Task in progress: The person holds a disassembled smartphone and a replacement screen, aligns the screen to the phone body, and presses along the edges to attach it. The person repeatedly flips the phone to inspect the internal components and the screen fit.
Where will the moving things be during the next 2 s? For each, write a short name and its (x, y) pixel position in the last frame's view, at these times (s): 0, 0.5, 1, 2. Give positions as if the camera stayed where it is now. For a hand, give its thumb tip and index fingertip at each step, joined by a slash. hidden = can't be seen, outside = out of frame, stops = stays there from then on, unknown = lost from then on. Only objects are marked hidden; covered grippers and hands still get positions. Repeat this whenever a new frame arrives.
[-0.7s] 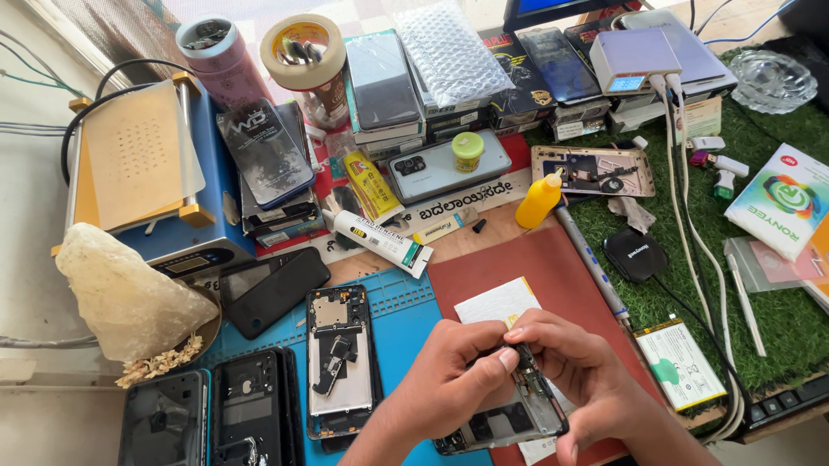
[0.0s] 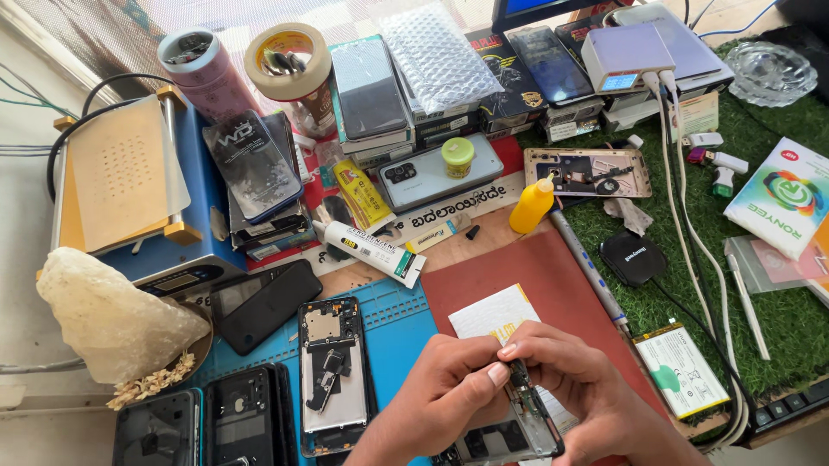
disassembled black smartphone: (508, 425) (528, 398) (546, 401) (528, 410)
left hand: (501, 371)/(505, 387) (504, 368)/(517, 358) (507, 378)/(510, 356) (530, 385)/(513, 376)
right hand: (560, 461)/(505, 355) (573, 435)/(522, 343) (518, 400)/(545, 376) (560, 399)/(532, 384)

